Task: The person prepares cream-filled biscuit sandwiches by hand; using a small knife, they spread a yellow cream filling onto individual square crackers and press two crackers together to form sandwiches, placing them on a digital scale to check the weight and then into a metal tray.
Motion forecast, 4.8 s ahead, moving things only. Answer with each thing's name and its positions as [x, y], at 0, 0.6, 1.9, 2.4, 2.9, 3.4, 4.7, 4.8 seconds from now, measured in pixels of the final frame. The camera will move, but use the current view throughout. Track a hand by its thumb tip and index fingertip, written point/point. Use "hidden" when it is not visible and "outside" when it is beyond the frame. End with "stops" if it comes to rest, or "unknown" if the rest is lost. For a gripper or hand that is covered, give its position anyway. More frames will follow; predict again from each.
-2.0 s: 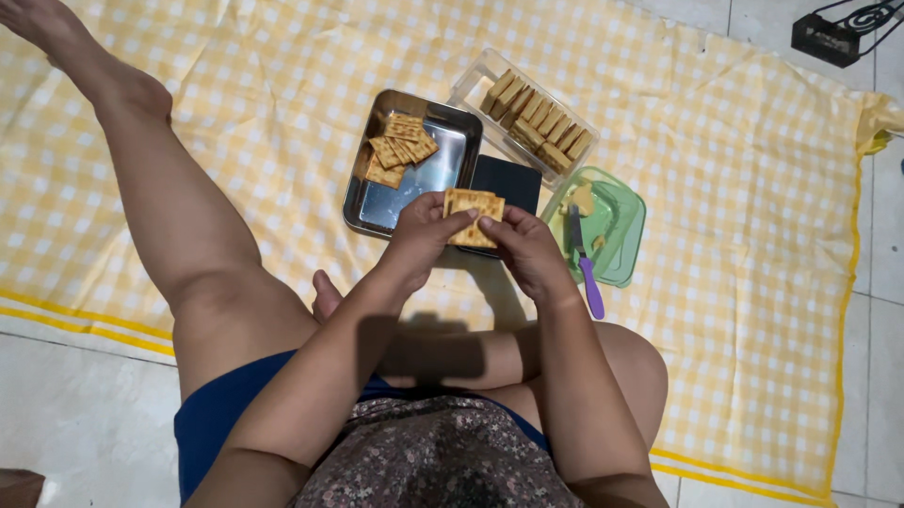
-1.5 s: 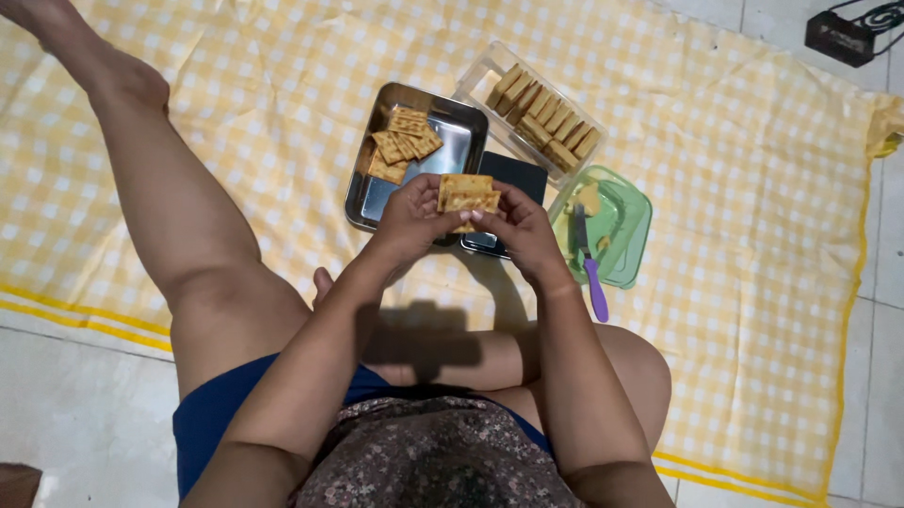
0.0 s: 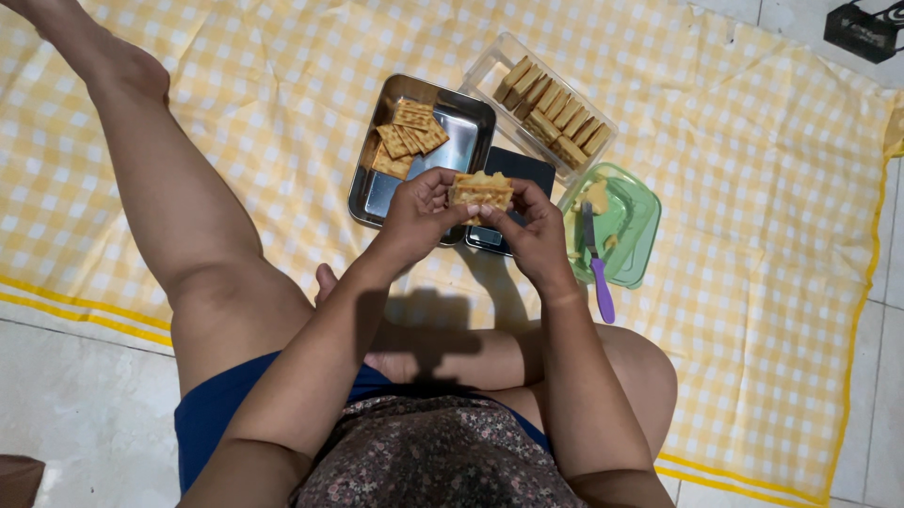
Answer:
cream-filled cracker sandwich: [482, 195] [480, 194] [431, 198] [441, 192] [488, 214] [489, 213] [454, 199] [453, 200]
left hand: [476, 210]/[471, 183] [478, 208]/[472, 182] [430, 192]/[415, 198] [438, 188]/[425, 192] [483, 235]/[476, 199] [486, 230]/[480, 196] [458, 174]/[464, 179] [459, 176]/[466, 185]
right hand: [480, 211]/[494, 185] [479, 211]/[493, 186] [467, 130]/[500, 120] [481, 163]/[492, 159] [491, 238]/[503, 209] [493, 230]/[506, 206] [487, 214]/[484, 169] [486, 218]/[478, 172]

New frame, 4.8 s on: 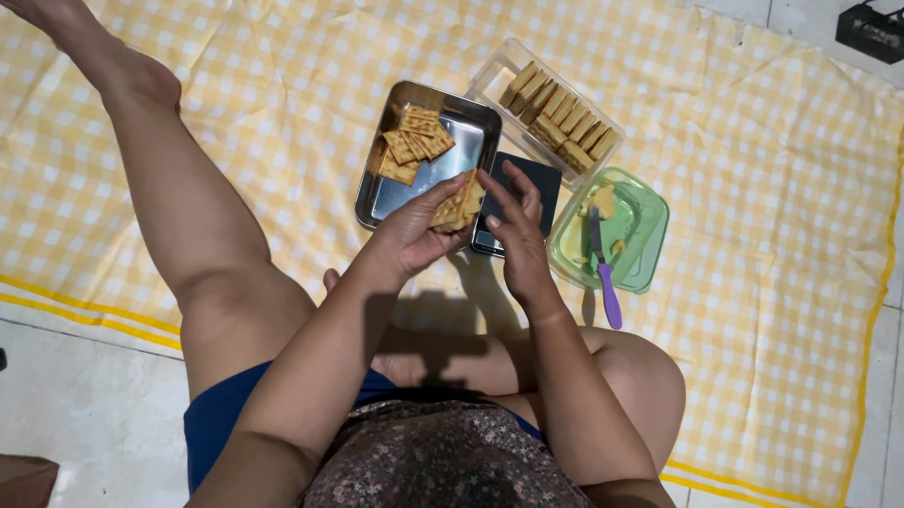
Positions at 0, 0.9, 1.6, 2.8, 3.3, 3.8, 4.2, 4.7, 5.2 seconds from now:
cream-filled cracker sandwich: [458, 203] [456, 196] [465, 206] [476, 213] [480, 211] [492, 229] [499, 230] [501, 236] [502, 240]
left hand: [463, 180]/[470, 188] [460, 169]/[466, 183] [471, 180]/[477, 190] [486, 192]/[491, 194] [486, 191]/[491, 193] [503, 212]/[509, 209] [509, 210]/[514, 213] [515, 218]/[523, 216] [513, 224]/[520, 221]
right hand: [490, 221]/[482, 175] [482, 235]/[465, 194] [516, 215]/[502, 165] [485, 275]/[503, 191] [502, 289]/[506, 209] [619, 235]/[533, 183] [619, 262]/[538, 193] [536, 290]/[541, 211] [640, 272]/[571, 199]

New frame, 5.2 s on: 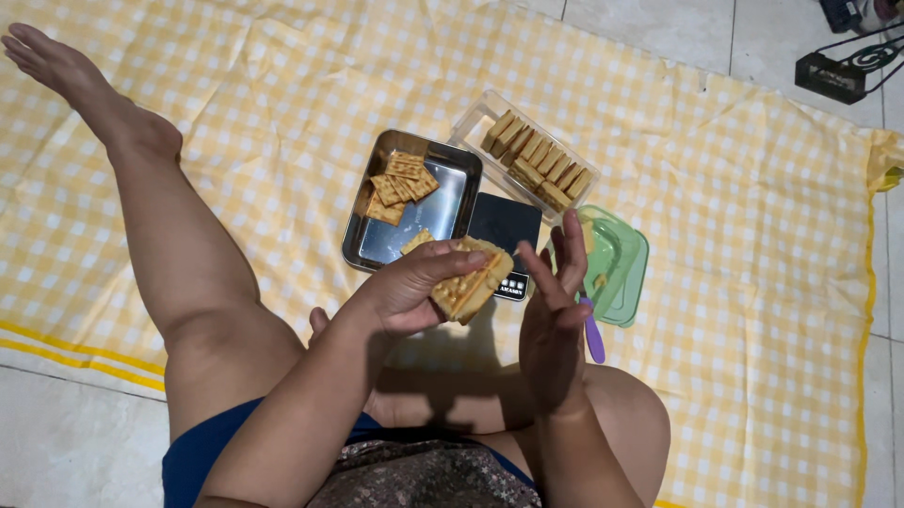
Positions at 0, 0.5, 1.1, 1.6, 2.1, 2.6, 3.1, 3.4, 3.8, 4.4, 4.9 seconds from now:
cream-filled cracker sandwich: [472, 279] [474, 280] [474, 273] [473, 266] [480, 253] [489, 250] [493, 255] [482, 244] [483, 239] [474, 242] [549, 257]
left hand: [482, 265]/[489, 261] [488, 263]/[495, 262] [488, 250]/[494, 252] [482, 242]/[489, 246] [485, 230]/[490, 234] [493, 220]/[495, 242] [498, 229]/[496, 242] [490, 216]/[485, 231] [485, 208]/[485, 224] [491, 228]/[480, 229] [531, 289]/[517, 232]
right hand: [589, 309]/[525, 242] [539, 305]/[512, 249] [503, 320]/[499, 251] [502, 337]/[483, 268] [482, 319]/[478, 277] [513, 255]/[514, 231] [505, 283]/[524, 224] [494, 280]/[512, 222] [503, 286]/[515, 228] [479, 264]/[539, 209] [553, 291]/[666, 209]

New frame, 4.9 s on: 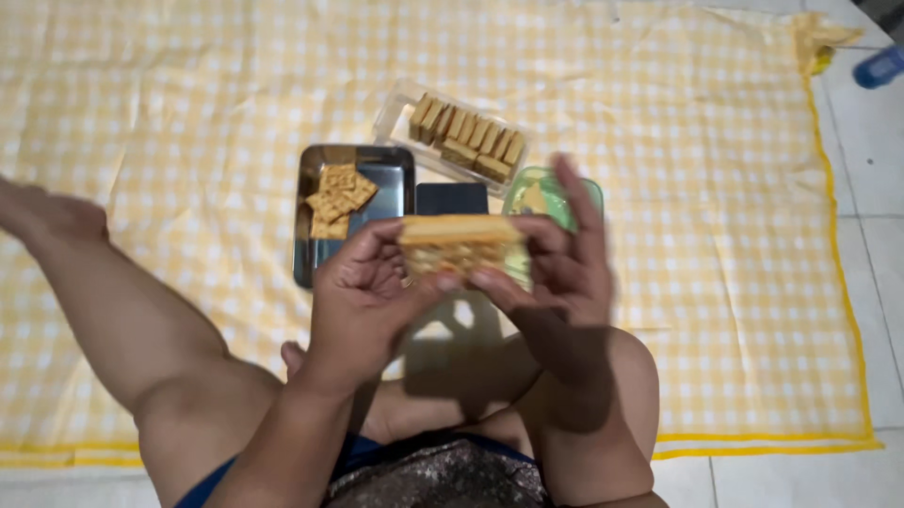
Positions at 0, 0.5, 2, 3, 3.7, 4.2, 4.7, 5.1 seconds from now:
cream-filled cracker sandwich: [463, 248] [478, 235] [453, 261] [445, 241] [437, 255] [429, 258] [429, 266] [451, 276]
left hand: [452, 285]/[424, 232] [465, 263]/[447, 222] [439, 241]/[471, 229] [429, 229]/[448, 233] [426, 224]/[443, 238] [416, 228]/[432, 241] [425, 229]/[437, 242] [449, 241]/[459, 255]
right hand: [477, 280]/[567, 168] [495, 264]/[577, 180] [523, 329]/[468, 252] [466, 265]/[477, 215] [446, 319]/[458, 219] [473, 377]/[473, 244] [551, 355]/[460, 265] [564, 344]/[482, 235]

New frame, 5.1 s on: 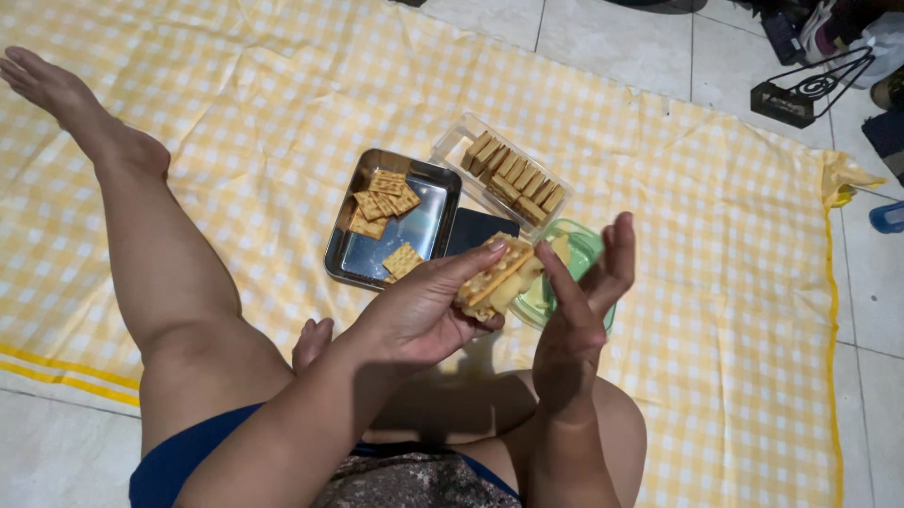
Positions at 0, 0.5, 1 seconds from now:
left hand: [508, 244]/[509, 261] [496, 239]/[506, 245] [487, 235]/[501, 233]
right hand: [601, 350]/[544, 243] [552, 346]/[512, 266] [502, 312]/[477, 289]

